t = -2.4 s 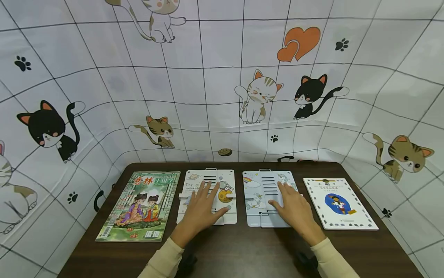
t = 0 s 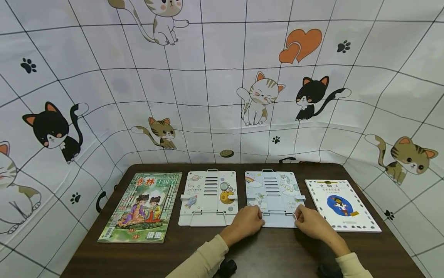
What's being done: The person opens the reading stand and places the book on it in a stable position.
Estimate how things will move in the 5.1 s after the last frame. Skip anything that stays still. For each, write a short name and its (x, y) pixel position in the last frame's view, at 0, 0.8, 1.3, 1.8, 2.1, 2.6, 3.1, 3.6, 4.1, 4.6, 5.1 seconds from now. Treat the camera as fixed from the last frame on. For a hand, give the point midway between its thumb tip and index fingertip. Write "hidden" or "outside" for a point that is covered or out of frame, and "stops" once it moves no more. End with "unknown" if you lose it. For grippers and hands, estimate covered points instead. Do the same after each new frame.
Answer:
light blue unicorn reading stand: (273, 198) (274, 198) (273, 198) (274, 199) (274, 199) (275, 198) (275, 197) (276, 190) (276, 184) (275, 185) (271, 187)
left hand: (259, 219) (260, 219) (259, 220) (251, 201) (245, 188) (246, 184) (245, 181) (246, 175) (248, 173) (247, 174) (243, 170)
right hand: (293, 219) (292, 220) (292, 222) (294, 204) (297, 189) (294, 188) (297, 185) (300, 180) (303, 178) (301, 180) (297, 191)

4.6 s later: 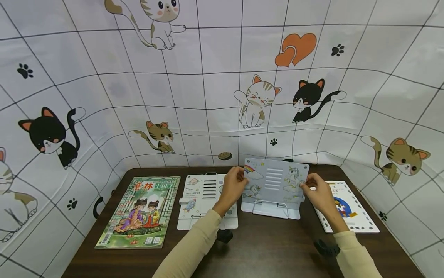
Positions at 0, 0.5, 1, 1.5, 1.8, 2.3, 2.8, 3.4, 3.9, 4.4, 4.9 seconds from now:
light blue unicorn reading stand: (273, 187) (270, 189) (263, 193) (253, 193) stops
left hand: (245, 176) (242, 173) (239, 167) (238, 161) (241, 164) (251, 183) (249, 181) (247, 185) stops
right hand: (299, 182) (295, 192) (278, 204) (261, 208) (257, 204) (251, 200) (293, 187) (304, 194) (303, 196) (295, 177) (280, 180)

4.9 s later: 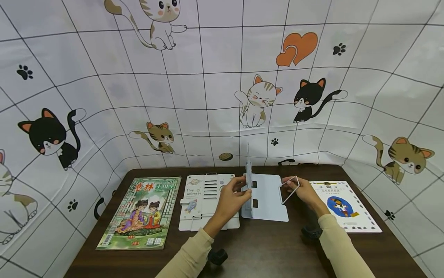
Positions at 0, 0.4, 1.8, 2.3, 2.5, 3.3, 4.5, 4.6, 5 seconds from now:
light blue unicorn reading stand: (253, 192) (258, 189) (271, 182) (271, 183) (272, 185) (272, 187) (274, 188) (275, 188) (277, 193)
left hand: (247, 184) (248, 182) (244, 163) (246, 169) (247, 171) (248, 175) (248, 179) (250, 182) (264, 196)
right hand: (282, 180) (284, 184) (274, 196) (275, 194) (275, 194) (277, 192) (306, 166) (306, 165) (301, 156)

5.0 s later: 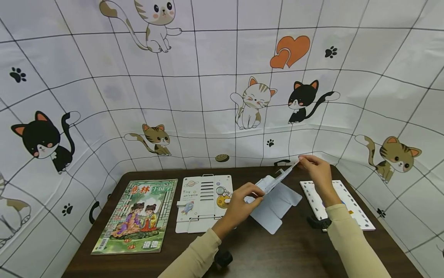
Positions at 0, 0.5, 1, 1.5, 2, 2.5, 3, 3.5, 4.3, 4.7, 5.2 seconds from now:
light blue unicorn reading stand: (273, 193) (274, 190) (273, 190) (274, 196) (273, 195) (273, 195) (273, 195) (274, 194) (270, 184) (265, 179) (264, 178)
left hand: (261, 196) (284, 206) (292, 205) (268, 178) (257, 165) (255, 167) (259, 167) (255, 167) (242, 170) (238, 172) (237, 173)
right hand: (296, 156) (278, 150) (268, 150) (288, 164) (293, 203) (283, 215) (284, 215) (289, 210) (296, 183) (290, 173) (289, 170)

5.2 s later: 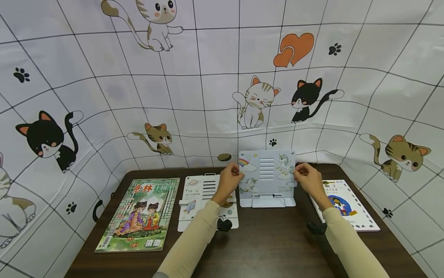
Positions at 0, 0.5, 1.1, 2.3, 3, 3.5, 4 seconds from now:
white picture book with blue circle: (339, 205) (339, 205) (339, 205) (331, 208) (330, 209) (329, 210) (329, 205)
left hand: (239, 172) (239, 172) (267, 184) (307, 215) (306, 214) (308, 220) (302, 211)
right hand: (292, 170) (292, 169) (326, 183) (341, 207) (341, 208) unknown

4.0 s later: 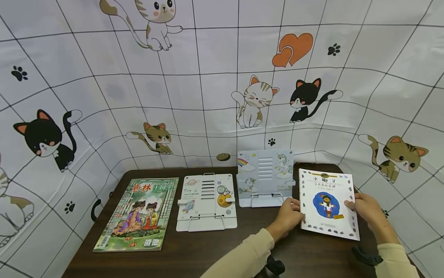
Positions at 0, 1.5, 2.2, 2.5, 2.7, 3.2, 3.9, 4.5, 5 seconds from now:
white picture book with blue circle: (327, 205) (291, 175) (278, 160) (272, 160) (271, 159) (270, 162) (268, 169) (268, 175) (267, 175)
left hand: (300, 210) (268, 178) (255, 164) (250, 157) (249, 156) (248, 158) (247, 165) (246, 169) (243, 170)
right hand: (346, 199) (308, 168) (295, 155) (290, 154) (288, 153) (287, 156) (285, 164) (285, 167) (285, 167)

